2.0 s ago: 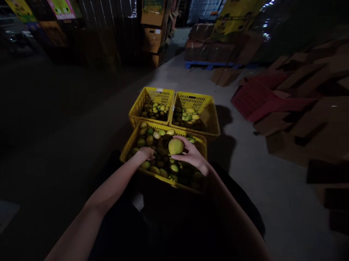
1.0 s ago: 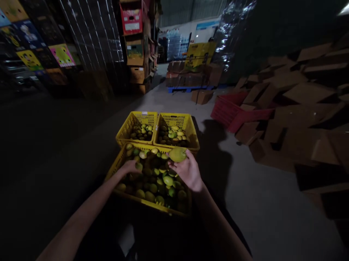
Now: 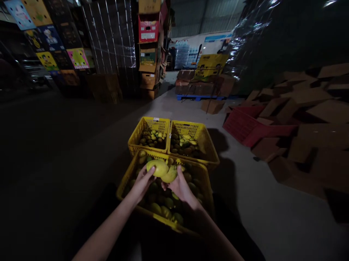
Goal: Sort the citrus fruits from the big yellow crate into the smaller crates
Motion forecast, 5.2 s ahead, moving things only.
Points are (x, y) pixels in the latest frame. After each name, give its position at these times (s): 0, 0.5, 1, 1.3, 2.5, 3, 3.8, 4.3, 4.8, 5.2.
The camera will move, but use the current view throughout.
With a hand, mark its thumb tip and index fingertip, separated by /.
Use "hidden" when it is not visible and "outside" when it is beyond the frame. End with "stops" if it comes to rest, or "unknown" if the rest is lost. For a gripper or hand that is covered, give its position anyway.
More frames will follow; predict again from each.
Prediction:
large yellow-green citrus fruit: (170, 174) (177, 171) (168, 180) (168, 182) (164, 179) (166, 179) (180, 171) (167, 181) (177, 174) (176, 179)
large yellow citrus fruit: (157, 168) (148, 164) (155, 174) (154, 175) (151, 173) (153, 171) (166, 173) (163, 173) (161, 173) (158, 175)
left hand: (155, 166)/(156, 164) (143, 155)/(149, 154) (151, 160)/(158, 158) (151, 161)/(157, 160) (147, 166)/(151, 165) (148, 163)/(152, 163) (162, 166)/(164, 160) (165, 169)/(164, 164) (157, 158)/(163, 160) (154, 157)/(160, 161)
right hand: (177, 165)/(162, 172) (184, 162)/(174, 165) (166, 175)/(165, 171) (166, 177)/(165, 173) (166, 174)/(164, 170) (168, 169)/(166, 173) (180, 166)/(181, 159) (161, 184)/(166, 169) (168, 179)/(177, 164) (166, 181)/(172, 168)

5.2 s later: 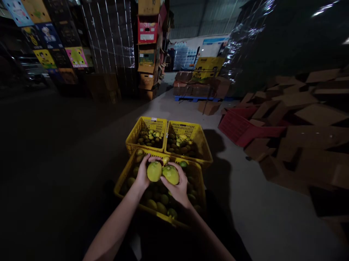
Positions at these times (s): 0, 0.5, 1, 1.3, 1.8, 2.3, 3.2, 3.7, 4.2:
large yellow-green citrus fruit: (171, 175) (166, 174) (175, 173) (177, 176) (175, 168) (175, 169) (174, 167) (179, 173) (180, 172)
large yellow citrus fruit: (154, 171) (155, 169) (153, 167) (157, 173) (156, 164) (156, 164) (156, 163) (158, 171) (157, 168)
left hand: (151, 155)/(157, 158) (150, 162)/(154, 160) (152, 157)/(156, 155) (157, 160)/(160, 163) (152, 157)/(157, 156) (151, 155)/(157, 156) (152, 156)/(160, 156) (158, 158)/(162, 158) (155, 161)/(161, 154)
right hand: (161, 176)/(168, 165) (168, 165)/(167, 167) (179, 161)/(171, 164) (180, 162)/(173, 167) (179, 161)/(175, 160) (179, 161)/(174, 157) (177, 161)/(174, 160) (183, 160)/(176, 158) (184, 162)/(177, 158)

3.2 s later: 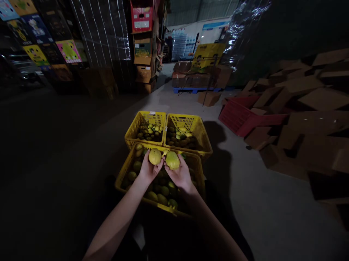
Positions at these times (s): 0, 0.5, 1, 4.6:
large yellow-green citrus fruit: (172, 160) (178, 165) (179, 164) (183, 129)
large yellow citrus fruit: (155, 157) (156, 164) (155, 161) hidden
left hand: (151, 150)/(159, 150) (156, 152)/(160, 152) (153, 155)/(159, 148) (143, 180)/(139, 179)
right hand: (176, 153)/(172, 153) (181, 153)/(175, 150) (182, 154)/(175, 150) (192, 150)/(189, 150)

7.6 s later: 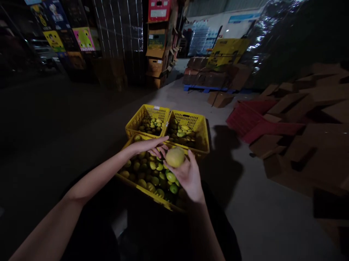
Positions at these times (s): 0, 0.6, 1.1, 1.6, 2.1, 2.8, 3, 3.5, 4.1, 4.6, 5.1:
large pale bumpy citrus fruit: (175, 157) (203, 168) (208, 169) (175, 162) (162, 164) (163, 163) (163, 163) (161, 164) (164, 157) (164, 159) (166, 156)
small yellow-green lemon: hidden hidden hidden (160, 145) (148, 148) (149, 156) (149, 157) (147, 153) (150, 149) stops
left hand: (167, 137)/(169, 149) (155, 152)/(153, 149) (156, 155)/(154, 151) (158, 146)/(157, 143) (147, 142)/(153, 144) (149, 151)/(156, 150) (151, 150)/(156, 155) (147, 147)/(150, 148) (149, 144)/(150, 145) (152, 148)/(151, 143) (154, 155)/(153, 146)
right hand: (187, 151)/(181, 150) (207, 158)/(201, 157) (216, 158)/(209, 158) (177, 150)/(175, 151) (164, 153)/(163, 155) (167, 152)/(162, 155) (166, 152)/(162, 155) (164, 152)/(160, 156) (163, 153)/(167, 148) (166, 153)/(165, 153) (162, 154)/(166, 149)

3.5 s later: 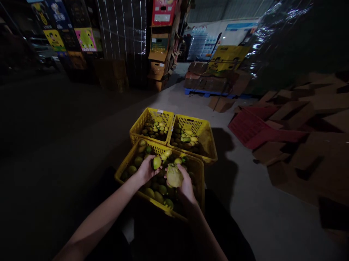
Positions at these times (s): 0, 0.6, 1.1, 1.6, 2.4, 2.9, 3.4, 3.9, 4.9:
large pale bumpy citrus fruit: (174, 176) (177, 168) (176, 170) (180, 168) (175, 167) (173, 167) (168, 165) (167, 164) hidden
left hand: (157, 156)/(160, 158) (160, 154)/(161, 154) (164, 159)/(162, 153) (168, 167)/(165, 156) (157, 157)/(162, 167) (163, 169)/(160, 159) (159, 165)/(157, 156) (152, 159)/(152, 153) (152, 156)/(154, 159)
right hand: (178, 163)/(172, 167) (177, 165)/(180, 158) (179, 164)/(177, 163) (176, 166)/(179, 160) unknown

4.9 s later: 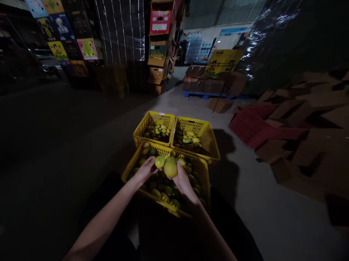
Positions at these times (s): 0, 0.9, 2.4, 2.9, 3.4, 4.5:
large pale bumpy citrus fruit: hidden (169, 171) (172, 162) (171, 160) (170, 163) (192, 166)
small yellow-green lemon: (160, 162) (158, 164) (158, 159) (159, 156) (158, 157) (165, 152)
left hand: (158, 156)/(160, 159) (157, 156)/(159, 167) (161, 165)/(158, 154) (156, 158)/(156, 152) (160, 161)/(159, 154) (153, 151)/(158, 155)

